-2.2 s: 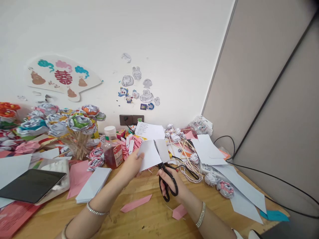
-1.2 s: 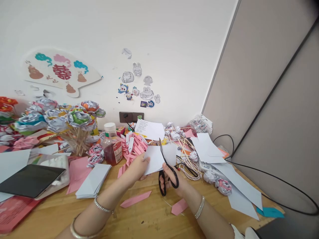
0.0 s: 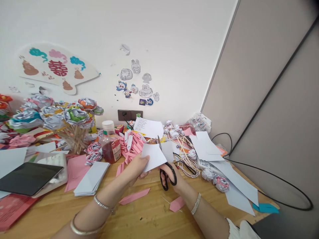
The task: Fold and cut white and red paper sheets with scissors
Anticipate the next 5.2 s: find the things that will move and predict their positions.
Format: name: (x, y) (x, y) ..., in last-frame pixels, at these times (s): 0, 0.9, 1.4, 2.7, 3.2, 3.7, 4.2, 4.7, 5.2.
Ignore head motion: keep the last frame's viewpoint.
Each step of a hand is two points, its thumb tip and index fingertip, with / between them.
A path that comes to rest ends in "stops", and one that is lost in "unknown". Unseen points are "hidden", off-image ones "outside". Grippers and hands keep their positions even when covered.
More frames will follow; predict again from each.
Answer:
black-handled scissors: (164, 165) (165, 167) (151, 180) (154, 190) stops
white paper sheets: (153, 157) (155, 159) (134, 138) (148, 162) (147, 159) (153, 159) (151, 160) (175, 150) (175, 152)
square white paper pieces: (167, 151) (170, 152) (165, 155) (164, 154) (167, 149) (155, 156) (154, 157) (176, 150) (176, 152)
left hand: (150, 157)/(152, 160) (152, 158)/(153, 161) (133, 139)/(134, 143) (147, 161)/(148, 162) (147, 154)/(148, 159) (153, 161)/(153, 158) (153, 159)/(152, 157) (153, 159)/(151, 158) (154, 163)/(152, 163)
right hand: (159, 164)/(159, 171) (159, 163)/(161, 171) (159, 184)/(157, 183) (174, 157)/(175, 147) (174, 151)/(172, 151) (162, 159)/(161, 158) (160, 162)/(161, 165) (183, 151)/(183, 145) (172, 161)/(171, 155)

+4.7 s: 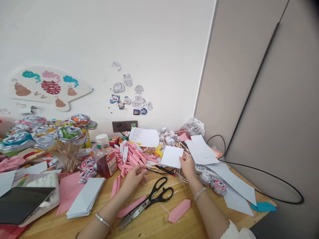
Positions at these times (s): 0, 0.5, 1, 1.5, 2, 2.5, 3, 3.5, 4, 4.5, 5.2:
white paper sheets: (172, 157) (172, 160) (154, 171) (147, 186) (147, 190) (148, 190) (148, 190) (151, 189) (151, 190) (150, 196) (152, 192)
left hand: (149, 169)/(148, 169) (151, 173)/(149, 173) (152, 182)/(149, 167) (156, 187)/(153, 182) (157, 188)/(159, 192) (157, 187)/(159, 190) (154, 182)/(159, 199) (149, 180)/(152, 186) (149, 179)/(146, 186) (147, 177)/(143, 187) (150, 184)/(147, 197)
right hand: (180, 157)/(180, 151) (169, 169)/(168, 163) (161, 165)/(157, 173) (148, 180)/(145, 183) (149, 180)/(154, 170) (150, 176)/(149, 177) (151, 176)/(150, 177) (150, 177)/(150, 176) (150, 178)/(149, 173) (148, 182)/(148, 182) (151, 179)/(151, 180)

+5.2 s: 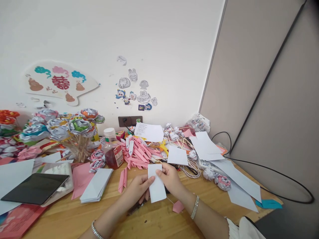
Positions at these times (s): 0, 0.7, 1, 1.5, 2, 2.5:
white paper sheets: (157, 183) (157, 180) (159, 176) (147, 174) (144, 169) (142, 173)
left hand: (155, 176)/(152, 188) (161, 184)/(155, 194) (162, 186)/(155, 198) (143, 163)/(140, 173) (148, 169)/(148, 165) (148, 167)/(145, 169)
right hand: (155, 171)/(156, 173) (159, 168)/(161, 171) (161, 165)/(161, 167) (154, 174)/(154, 176) (155, 170)/(154, 177) (152, 178)/(152, 177)

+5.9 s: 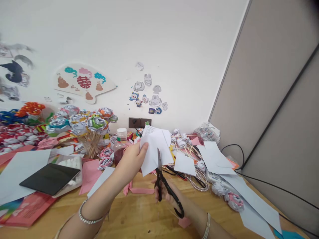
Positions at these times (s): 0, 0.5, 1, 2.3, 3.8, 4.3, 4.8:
left hand: (149, 143)/(148, 152) (150, 143)/(148, 153) (150, 143)/(148, 154) (148, 142)/(149, 151) (152, 146)/(150, 155) (153, 147)/(150, 157) (154, 148)/(151, 158)

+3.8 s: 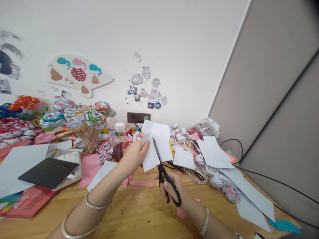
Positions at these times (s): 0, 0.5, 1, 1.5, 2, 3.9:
white paper sheets: (151, 152) (152, 153) (152, 153) (154, 156) (156, 158) hidden
left hand: (151, 141)/(148, 150) (151, 141)/(149, 151) (152, 142)/(150, 152) (154, 144)/(151, 154) (155, 146)/(153, 155) unknown
right hand: (162, 183)/(157, 180) (162, 182)/(157, 181) (163, 181)/(158, 182) (161, 180)/(159, 181) (163, 177)/(161, 181) (161, 173)/(161, 181)

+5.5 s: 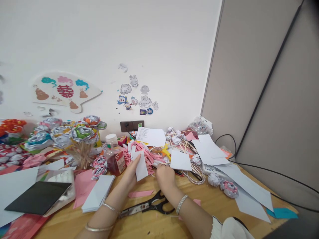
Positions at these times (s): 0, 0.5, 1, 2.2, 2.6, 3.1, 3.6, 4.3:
white paper sheets: (140, 165) (145, 168) (143, 169) (93, 187) (96, 191) (100, 196) stops
square white paper pieces: (180, 161) (180, 161) (180, 161) (180, 161) (180, 161) (180, 161) (179, 157) (172, 157)
right hand: (162, 168)/(160, 167) (146, 175)/(144, 169) (142, 192)/(142, 172) (149, 176)/(145, 174) (150, 176)/(146, 174) (151, 173)/(149, 172) (181, 165)/(179, 163) (173, 158)/(174, 163)

